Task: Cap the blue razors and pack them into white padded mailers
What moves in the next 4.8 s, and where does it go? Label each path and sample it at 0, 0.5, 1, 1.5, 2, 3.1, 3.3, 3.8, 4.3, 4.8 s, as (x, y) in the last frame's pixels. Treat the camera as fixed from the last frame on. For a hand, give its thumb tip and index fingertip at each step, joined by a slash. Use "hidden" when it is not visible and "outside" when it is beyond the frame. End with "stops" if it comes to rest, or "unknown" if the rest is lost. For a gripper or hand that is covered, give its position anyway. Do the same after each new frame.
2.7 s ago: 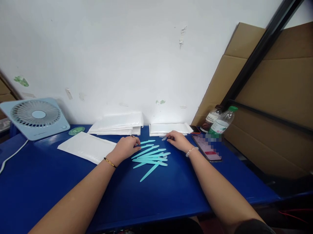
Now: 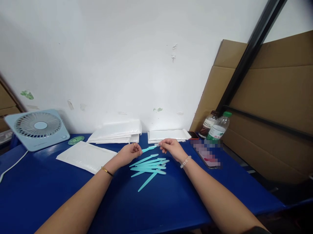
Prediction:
white padded mailer: (87, 156) (87, 156) (87, 156) (87, 156) (87, 156) (87, 156) (87, 156) (87, 156) (90, 159) (132, 164)
bunch of blue razors: (150, 166) (150, 166) (150, 166) (150, 166) (150, 166) (155, 158) (160, 155) (158, 163) (162, 147) (171, 143)
blue razor: (148, 149) (148, 149) (148, 160) hidden hidden hidden hidden hidden hidden hidden
blue razor: hidden hidden (144, 150) (146, 153) (149, 154) hidden hidden hidden hidden hidden
clear razor cap: hidden hidden (160, 144) (159, 151) (156, 154) hidden hidden hidden hidden hidden
left hand: (143, 153)/(141, 154) (143, 152)/(140, 153) (141, 153)/(141, 151) (137, 153)/(137, 154) (142, 154)/(141, 155) (154, 162)/(152, 161) (161, 159)/(158, 163) (162, 189)/(160, 180) (98, 168)/(111, 152) (146, 148)/(143, 150)
right hand: (159, 144)/(160, 146) (158, 144)/(159, 147) (163, 146)/(160, 144) (160, 153)/(160, 152) (158, 154)/(157, 152) (159, 160)/(154, 153) (158, 149)/(152, 143) (150, 163)/(150, 167) (154, 145)/(156, 148) (170, 133)/(167, 144)

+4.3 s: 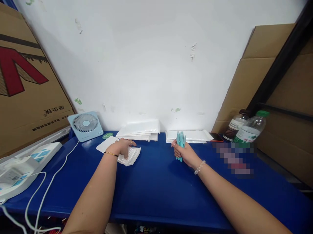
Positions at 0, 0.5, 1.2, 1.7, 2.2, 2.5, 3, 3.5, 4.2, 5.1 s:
white padded mailer: (119, 150) (153, 157) (165, 146) (158, 140) (157, 146) (157, 147) (146, 114) (141, 122) stops
white padded mailer: (189, 135) (189, 135) (189, 135) (189, 135) (189, 135) (189, 135) (189, 135) (183, 135) (172, 148) (147, 136)
bunch of blue razors: (180, 146) (190, 141) (199, 132) (171, 120) hidden hidden hidden hidden hidden hidden
left hand: (125, 158)/(134, 146) (165, 145)/(162, 147) (165, 158)/(164, 132) (164, 145)/(156, 126) (160, 148)/(165, 133) (162, 145)/(164, 141) (119, 130)/(120, 129) (133, 131)/(130, 131) (150, 139)/(153, 124) (141, 125)/(139, 119)
right hand: (172, 143)/(174, 146) (188, 132)/(185, 143) (194, 124)/(190, 133) (158, 114)/(162, 118) (166, 126)/(164, 125) (161, 127)/(163, 127) (164, 101)/(167, 111) (178, 135)/(174, 128) (173, 142)/(170, 142) (171, 169)/(165, 146)

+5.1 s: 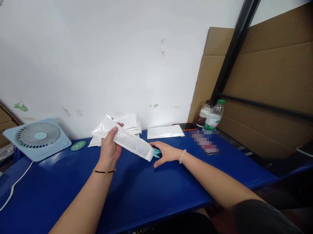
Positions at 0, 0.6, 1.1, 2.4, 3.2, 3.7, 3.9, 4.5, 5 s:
white padded mailer: (125, 138) (75, 130) (93, 174) stops
bunch of blue razors: (156, 153) (141, 155) (151, 164) stops
blue razor: hidden hidden hidden (152, 157) (152, 157) (154, 156) (154, 154) (148, 149) hidden
clear razor cap: hidden hidden hidden hidden hidden (164, 154) (164, 153) (166, 148) hidden
left hand: (117, 128)/(113, 121) (90, 122)/(76, 104) (139, 157)/(137, 146) (143, 149)/(142, 149) (144, 150)/(142, 149) (149, 157)/(146, 158) (148, 155)/(145, 156) (141, 151)/(139, 149) (150, 156)/(147, 159)
right hand: (156, 166)/(148, 144) (150, 159)/(144, 150) (159, 154)/(152, 148) (166, 142)/(167, 143) (166, 144)/(169, 145) (164, 156)/(166, 154) (164, 154)/(167, 152) (168, 149)/(169, 148) (165, 154)/(167, 152)

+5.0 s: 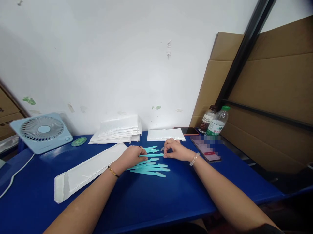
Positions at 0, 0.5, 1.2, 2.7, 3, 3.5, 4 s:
blue razor: (149, 160) (149, 160) (148, 151) hidden hidden hidden hidden
blue razor: hidden hidden (152, 167) (152, 167) (152, 167) (154, 161) (153, 159)
left hand: (148, 158)/(145, 161) (144, 160)/(142, 160) (143, 164)/(141, 163) (148, 158)/(145, 161) (146, 155)/(143, 154) (149, 161)/(146, 162) (151, 170)/(149, 168)
right hand: (164, 157)/(166, 156) (161, 157)/(162, 155) (164, 149)/(166, 151) (163, 157)/(165, 158) (169, 151)/(170, 151) (164, 161)/(166, 161) (165, 155)/(166, 157)

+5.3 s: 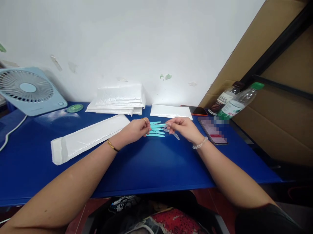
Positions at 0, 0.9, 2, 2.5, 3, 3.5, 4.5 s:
blue razor: (156, 126) (154, 144) stops
blue razor: hidden hidden hidden (153, 132) (155, 134) (156, 138) (152, 138)
clear razor cap: (166, 125) (167, 144) stops
clear razor cap: hidden (172, 134) (165, 138) (165, 140) (165, 140) (165, 140) hidden
left hand: (152, 129)/(149, 130) (149, 135)/(146, 137) (150, 138)/(147, 138) (148, 132)/(147, 131) (148, 134)/(145, 135) (151, 136)/(147, 134) (145, 128)/(144, 129)
right hand: (168, 124)/(166, 125) (175, 136)/(173, 138) (168, 137)/(165, 139) (169, 131)/(167, 130) (169, 134)/(168, 135) (168, 133)/(166, 133) (169, 127)/(170, 128)

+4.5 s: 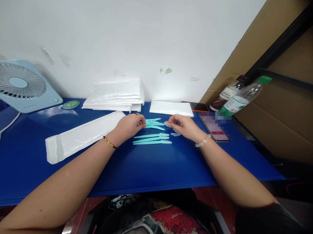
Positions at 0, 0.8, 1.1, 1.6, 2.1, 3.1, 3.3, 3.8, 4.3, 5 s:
blue razor: (153, 124) (152, 134) (152, 134) hidden hidden hidden hidden hidden hidden hidden
blue razor: hidden hidden hidden hidden (150, 126) (155, 123) (156, 127) (148, 135) stops
blue razor: hidden hidden hidden hidden hidden hidden hidden (151, 122) (152, 122) (156, 131)
clear razor cap: hidden (172, 134) (171, 126) (166, 130) (165, 130) hidden hidden hidden hidden hidden
clear razor cap: hidden hidden hidden hidden (180, 129) (166, 123) (163, 125) hidden hidden hidden
left hand: (144, 125)/(143, 126) (145, 127)/(144, 126) (146, 126)/(144, 126) (150, 130)/(148, 130) (143, 126)/(141, 126) (149, 126)/(145, 127) (152, 130)/(147, 131) (144, 124)/(142, 124) (144, 121)/(141, 124) (155, 141)/(152, 126)
right hand: (169, 124)/(170, 125) (176, 135)/(175, 134) (173, 128)/(174, 129) (168, 130)/(168, 131) (183, 130)/(183, 129) (169, 120)/(170, 123) (166, 124)/(167, 127) (168, 127)/(169, 127) (171, 126)/(170, 125) (172, 123)/(169, 122)

